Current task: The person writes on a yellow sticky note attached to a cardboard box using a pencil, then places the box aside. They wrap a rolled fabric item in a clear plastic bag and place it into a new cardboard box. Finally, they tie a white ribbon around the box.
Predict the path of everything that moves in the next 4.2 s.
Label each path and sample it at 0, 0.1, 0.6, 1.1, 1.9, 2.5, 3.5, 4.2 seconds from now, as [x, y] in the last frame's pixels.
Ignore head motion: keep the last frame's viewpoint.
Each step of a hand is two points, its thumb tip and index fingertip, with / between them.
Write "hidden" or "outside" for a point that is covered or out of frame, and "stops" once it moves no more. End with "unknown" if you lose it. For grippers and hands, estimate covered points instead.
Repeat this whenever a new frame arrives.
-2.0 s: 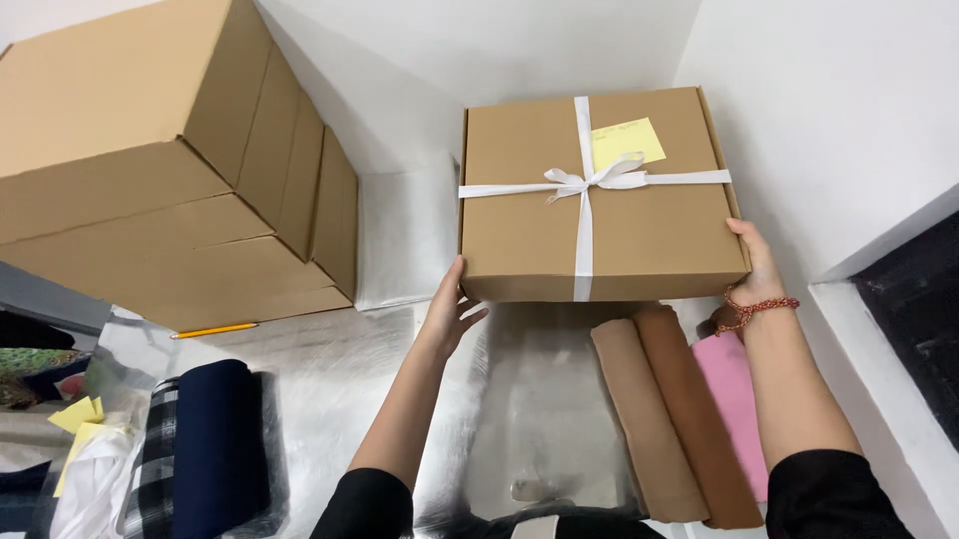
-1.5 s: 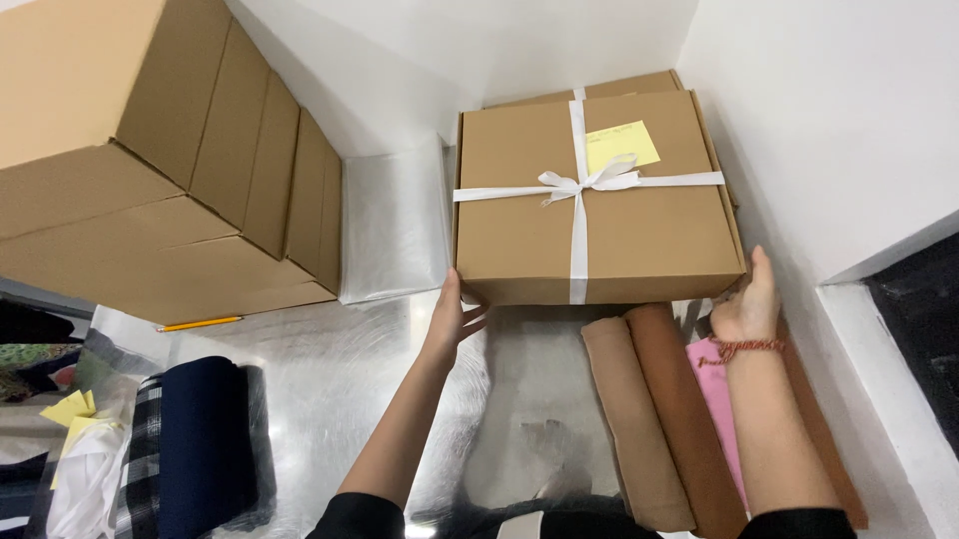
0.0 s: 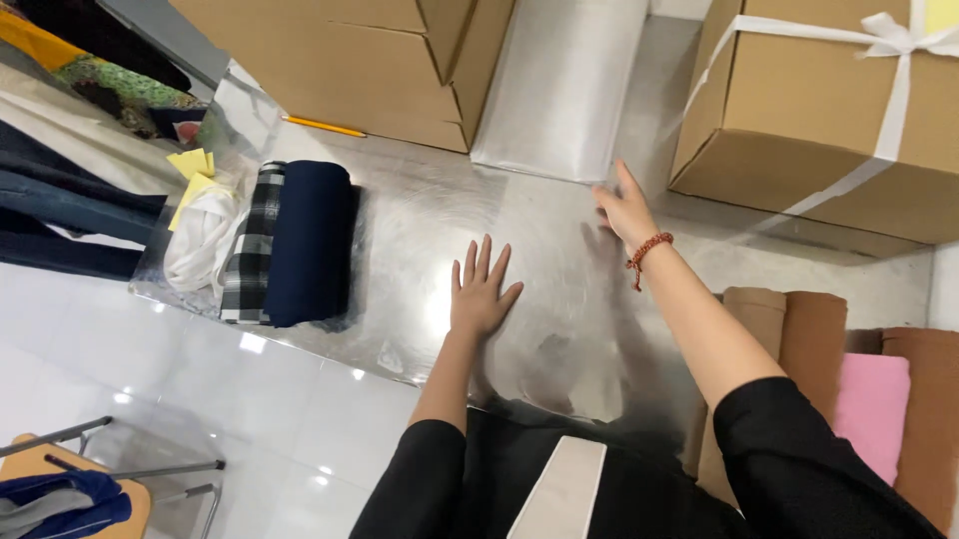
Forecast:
clear plastic bag: [557, 82] [557, 82] [557, 82] [558, 134] [528, 274] [495, 295] [558, 307] [543, 251]
left hand: [523, 283]/[508, 247] [522, 283]/[507, 246] [526, 283]/[509, 237] [493, 248]/[473, 220] [497, 303]/[497, 304] [471, 320]/[473, 321] [475, 181]/[483, 188] [517, 143]/[552, 85]
right hand: [593, 188]/[619, 159] [581, 185]/[610, 152] [589, 171]/[612, 159] [612, 204]/[613, 206] [623, 337]/[634, 328] [464, 343]/[472, 333] [621, 397]/[629, 396] [519, 377]/[517, 386]

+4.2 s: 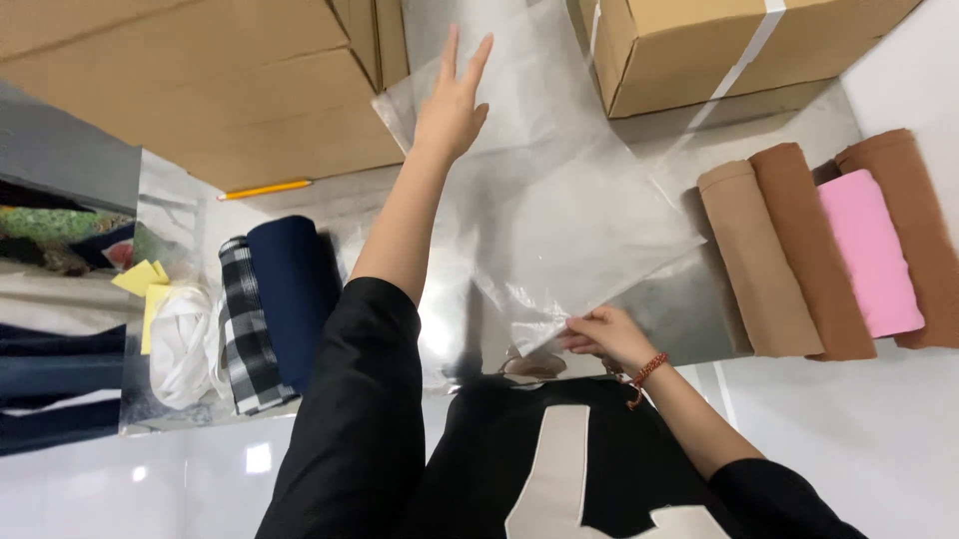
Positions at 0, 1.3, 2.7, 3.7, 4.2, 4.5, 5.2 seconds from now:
clear plastic bag: [539, 195] [519, 240] [525, 240] [532, 199] [571, 223] [573, 237] [553, 246]
tan rolled fabric: [758, 259] [758, 259] [758, 259] [758, 259] [758, 259] [758, 259] [723, 278]
left hand: [474, 109]/[488, 40] [470, 335]/[446, 311] [513, 336]/[508, 314] [527, 308]/[547, 267] [570, 320]/[584, 278] [558, 312]/[567, 273] [524, 313]/[545, 309]
right hand: [566, 321]/[567, 331] [610, 307]/[605, 315] [602, 313]/[605, 321] [505, 175]/[504, 110] [559, 320]/[569, 304] [753, 255]/[751, 253] [691, 308]/[722, 286]

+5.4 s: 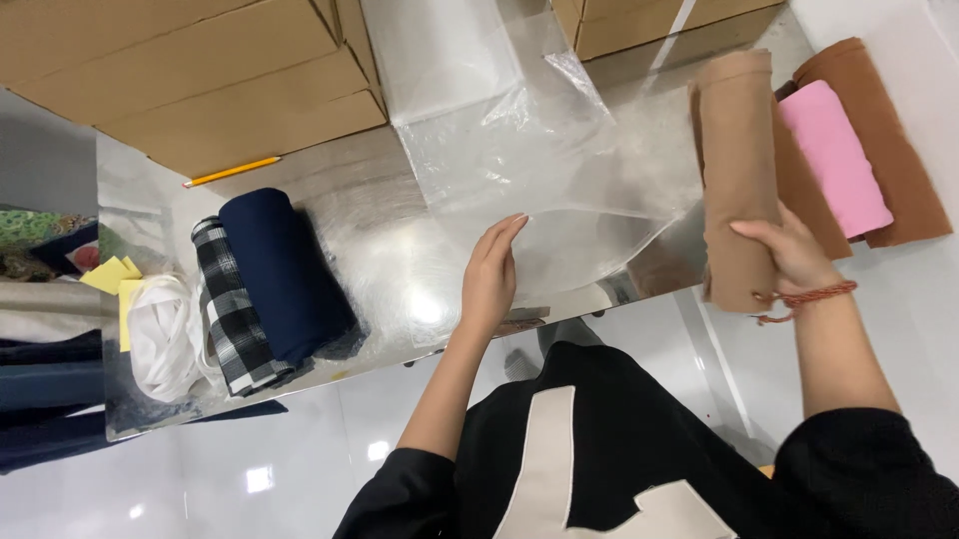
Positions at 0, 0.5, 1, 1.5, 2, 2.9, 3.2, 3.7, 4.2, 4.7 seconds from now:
clear plastic bag: [539, 172] [538, 178] [529, 179] [526, 198] [530, 208] [521, 222] stops
tan rolled fabric: [739, 180] [628, 263] [539, 163] [516, 166] [509, 178] [478, 150] [464, 128] stops
left hand: [501, 253]/[524, 220] [517, 251]/[543, 208] [543, 281]/[586, 242] [500, 286]/[478, 255] [502, 311]/[486, 298] [481, 291]/[475, 291] [479, 302]/[472, 310] [473, 298]/[469, 309] [449, 295]/[457, 299] [444, 302]/[454, 297]
right hand: [736, 221]/[732, 193] [631, 268]/[618, 269] [547, 184]/[528, 208] [512, 187]/[557, 163] [507, 237]/[500, 213] [484, 211]/[473, 182] [467, 186]/[461, 163] [519, 153]/[514, 110] [570, 253]/[597, 211] [645, 294]/[630, 320]

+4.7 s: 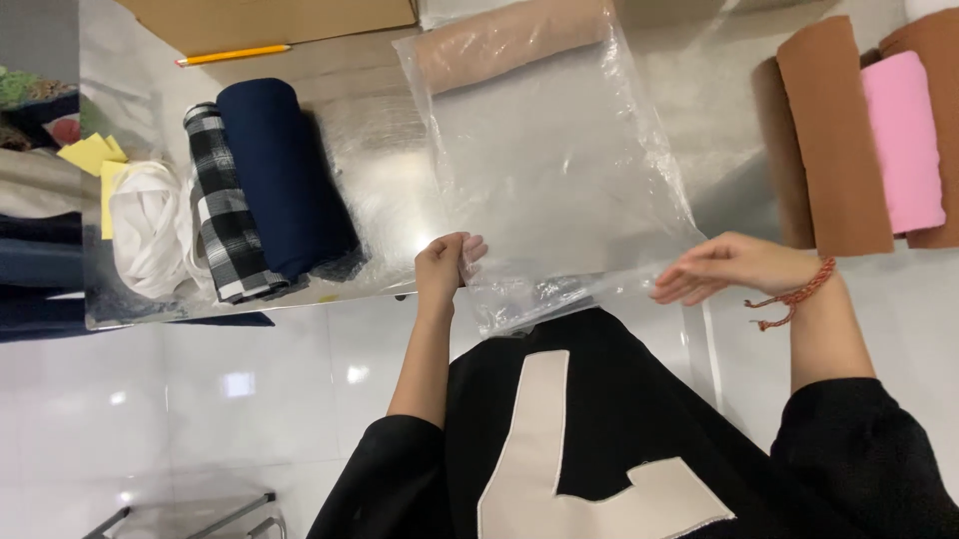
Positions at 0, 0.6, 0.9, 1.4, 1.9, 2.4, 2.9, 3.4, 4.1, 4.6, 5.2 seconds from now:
clear plastic bag: [547, 165] [541, 148] [543, 147] [543, 155] [541, 151] [543, 150] [539, 152] [533, 178] [553, 185] [545, 194] [558, 192]
tan rolled fabric: [512, 40] [513, 45] [518, 48] [529, 59] stops
left hand: [457, 241]/[468, 238] [477, 131]/[465, 106] [496, 120]/[488, 73] [485, 141]/[473, 108] [512, 134]/[486, 94] [497, 131]/[463, 101] [456, 188]/[425, 157] [482, 292]/[476, 283] [510, 261]/[510, 262] [564, 300]/[558, 291] [597, 303]/[597, 306]
right hand: [678, 265]/[654, 290] [547, 68]/[542, 42] [549, 91]/[541, 62] [563, 123]/[558, 91] [509, 129]/[500, 99] [552, 111]/[552, 86] [550, 126]/[573, 79] [545, 131]/[571, 83] [556, 141]/[578, 81] [560, 150]/[578, 84] [563, 154]/[580, 85]

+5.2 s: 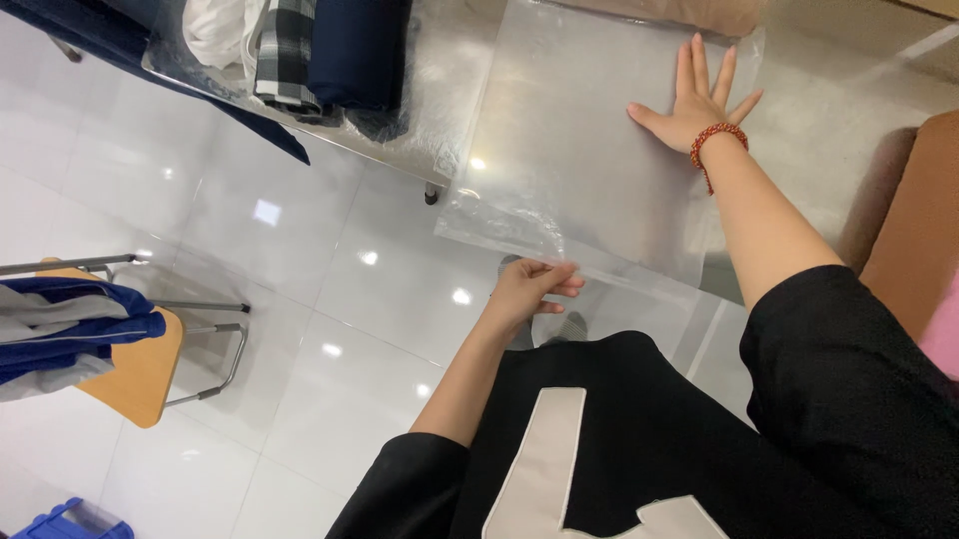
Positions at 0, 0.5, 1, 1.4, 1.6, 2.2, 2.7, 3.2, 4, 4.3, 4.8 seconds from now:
clear plastic bag: [599, 142] [615, 104] [611, 87] [615, 93] [611, 106] [624, 158] [629, 153] [636, 154] [623, 126] [619, 122] [618, 74]
tan rolled fabric: [667, 12] [667, 12] [667, 12] [667, 12] [667, 12] [667, 12] [667, 12] [667, 12] [667, 12] [639, 13] outside
left hand: [574, 265]/[575, 271] [569, 108]/[568, 85] [554, 103]/[551, 64] [495, 143]/[482, 107] [491, 173]/[473, 138] [493, 269]/[493, 272] [502, 265]/[511, 266] [626, 280]/[628, 288] [490, 201]/[475, 194] [500, 138]/[482, 126] outside/[495, 0]
right hand: [627, 107]/[687, 44] [614, 96]/[668, 56] [633, 116]/[668, 91] [672, 210]/[730, 183] [667, 250]/[676, 251] [709, 295]/[711, 297] [677, 299]/[676, 303] [729, 332]/[723, 329] [731, 200]/[753, 188] [728, 159]/[734, 164] [801, 81]/[789, 90]

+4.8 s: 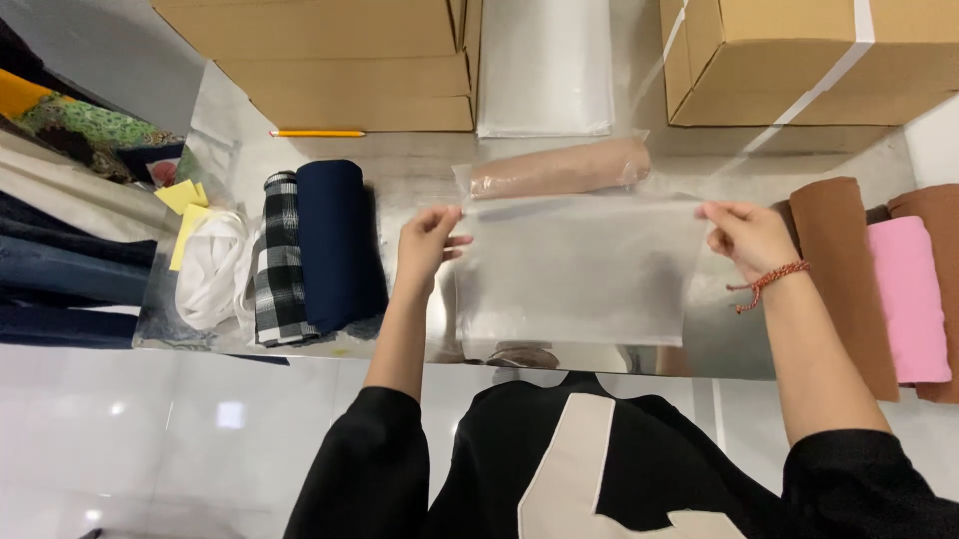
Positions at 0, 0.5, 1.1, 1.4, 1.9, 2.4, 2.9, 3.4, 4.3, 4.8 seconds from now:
clear plastic bag: [572, 240] [576, 156] [555, 244] [551, 239] [571, 259] [590, 293] [588, 301] [579, 319] [571, 315] [581, 319]
tan rolled fabric: [559, 168] [583, 146] [553, 200] [552, 195] [573, 211] [587, 244] [587, 249] [579, 271] stops
left hand: [455, 210]/[460, 216] [439, 150]/[448, 158] [447, 266]/[447, 272] [446, 280]/[453, 284] [462, 295]/[466, 302] [475, 332]/[479, 340] [470, 335]/[469, 347] [461, 355]/[452, 360] [473, 317]/[467, 323] [471, 318]/[463, 328]
right hand: [705, 207]/[699, 213] [713, 145]/[714, 149] [658, 275]/[661, 280] [657, 274]/[659, 281] [680, 305]/[678, 314] [700, 357]/[696, 358] [698, 354]/[696, 355] [687, 396]/[689, 394] [588, 279]/[604, 247] [585, 290]/[623, 260]

